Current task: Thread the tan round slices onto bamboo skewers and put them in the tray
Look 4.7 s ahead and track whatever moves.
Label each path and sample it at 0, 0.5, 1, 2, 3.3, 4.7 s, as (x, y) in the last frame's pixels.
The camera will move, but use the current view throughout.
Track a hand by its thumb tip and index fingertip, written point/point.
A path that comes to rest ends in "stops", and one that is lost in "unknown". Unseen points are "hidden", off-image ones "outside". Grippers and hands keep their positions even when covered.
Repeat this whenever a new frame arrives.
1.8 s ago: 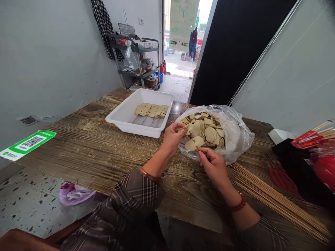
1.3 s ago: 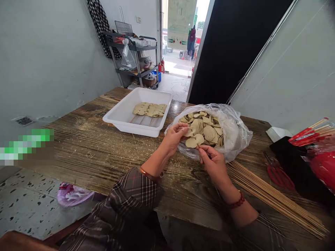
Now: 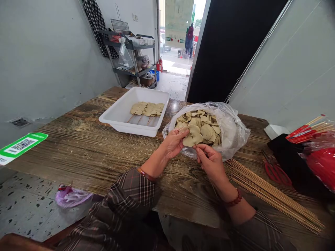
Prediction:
bamboo skewer with tan slices: (192, 139) (187, 137) (190, 138) (204, 134) (191, 143) (191, 143)
left hand: (192, 131)/(193, 129) (189, 129)/(188, 125) (194, 133)/(192, 132) (183, 132)/(184, 131) (172, 119)/(168, 117) (176, 119)/(172, 120)
right hand: (196, 148)/(192, 149) (194, 150)/(189, 149) (194, 149)/(191, 152) (208, 141)/(204, 142) (196, 151)/(193, 152) (195, 152)/(192, 153)

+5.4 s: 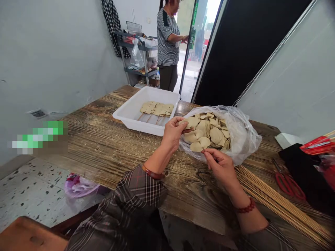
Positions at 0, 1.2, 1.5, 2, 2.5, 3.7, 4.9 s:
bamboo skewer with tan slices: (200, 144) (199, 144) (196, 142) (197, 141) (200, 144) (217, 133) (214, 133)
left hand: (191, 121)/(186, 122) (195, 124)/(198, 123) (193, 123)/(195, 121) (198, 126)/(198, 125) (202, 130)/(202, 128) (192, 135)/(192, 137) (196, 131)/(193, 126)
right hand: (205, 153)/(200, 154) (203, 153)/(199, 155) (202, 154)/(197, 154) (203, 152)/(199, 154) (204, 152)/(201, 156) (221, 143)/(216, 144) (219, 144)/(215, 145)

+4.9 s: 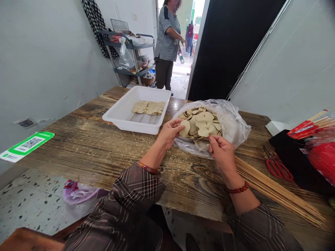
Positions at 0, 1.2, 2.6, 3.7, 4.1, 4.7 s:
bamboo skewer with tan slices: (205, 128) (193, 138) stops
tan round slice: (184, 128) (176, 114) (177, 115) (178, 117) (180, 117) (181, 117)
left hand: (187, 126)/(184, 122) (175, 115)/(172, 112) (178, 118)/(178, 115) (176, 116)/(173, 116) (178, 118)/(175, 117) (179, 120)/(176, 119)
right hand: (210, 137)/(207, 139) (199, 146)/(196, 150) stops

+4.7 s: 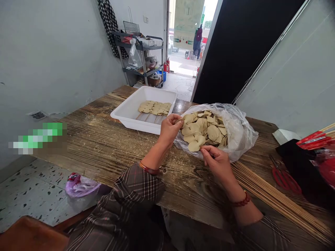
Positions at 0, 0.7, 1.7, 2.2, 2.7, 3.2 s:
bamboo skewer with tan slices: (196, 142) (196, 142) (192, 140) (193, 140) (200, 133) (199, 134)
left hand: (185, 121)/(182, 121) (184, 116)/(190, 117) (187, 118)/(188, 118) (190, 121)/(189, 120) (195, 124)/(198, 126) (204, 135)/(201, 131)
right hand: (201, 150)/(199, 154) (202, 149)/(199, 152) (199, 151)/(195, 152) (199, 150)/(195, 154) (205, 146)/(200, 147) (204, 146)/(200, 150)

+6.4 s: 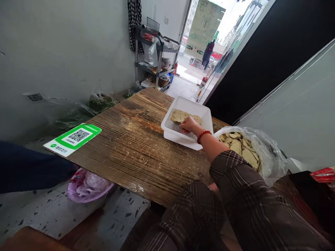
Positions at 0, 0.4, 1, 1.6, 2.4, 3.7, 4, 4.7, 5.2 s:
bamboo skewer: hidden hidden hidden hidden hidden (261, 156) (252, 158) stops
right hand: (180, 128)/(181, 129) (181, 126)/(182, 127) (215, 122)/(214, 124) (289, 181)/(282, 180) (275, 188)/(269, 185) (264, 155)/(256, 154) (254, 157)/(247, 159) stops

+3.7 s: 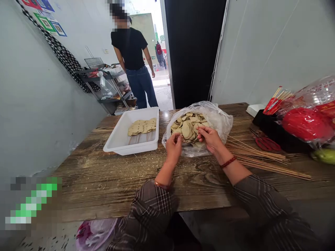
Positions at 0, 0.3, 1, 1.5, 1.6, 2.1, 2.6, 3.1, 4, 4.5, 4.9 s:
bamboo skewer: (198, 130) (196, 134) (196, 133) (196, 133) (196, 132) (191, 139) (186, 142) stops
tan round slice: hidden hidden hidden hidden (187, 126) (182, 134) (180, 136) (182, 136) (180, 136) (182, 136) (183, 136)
left hand: (180, 136)/(181, 134) (181, 135)/(180, 132) (184, 132)/(184, 131) (184, 132)/(184, 133) (186, 132)/(186, 133) (183, 134)/(179, 131) (181, 136)/(180, 134) (181, 136)/(179, 133) stops
right hand: (196, 128)/(196, 129) (195, 133)/(195, 137) (196, 132)/(194, 137) (195, 133)/(194, 137) (196, 133)/(194, 137) (191, 138)/(189, 142) (189, 146)/(184, 144) stops

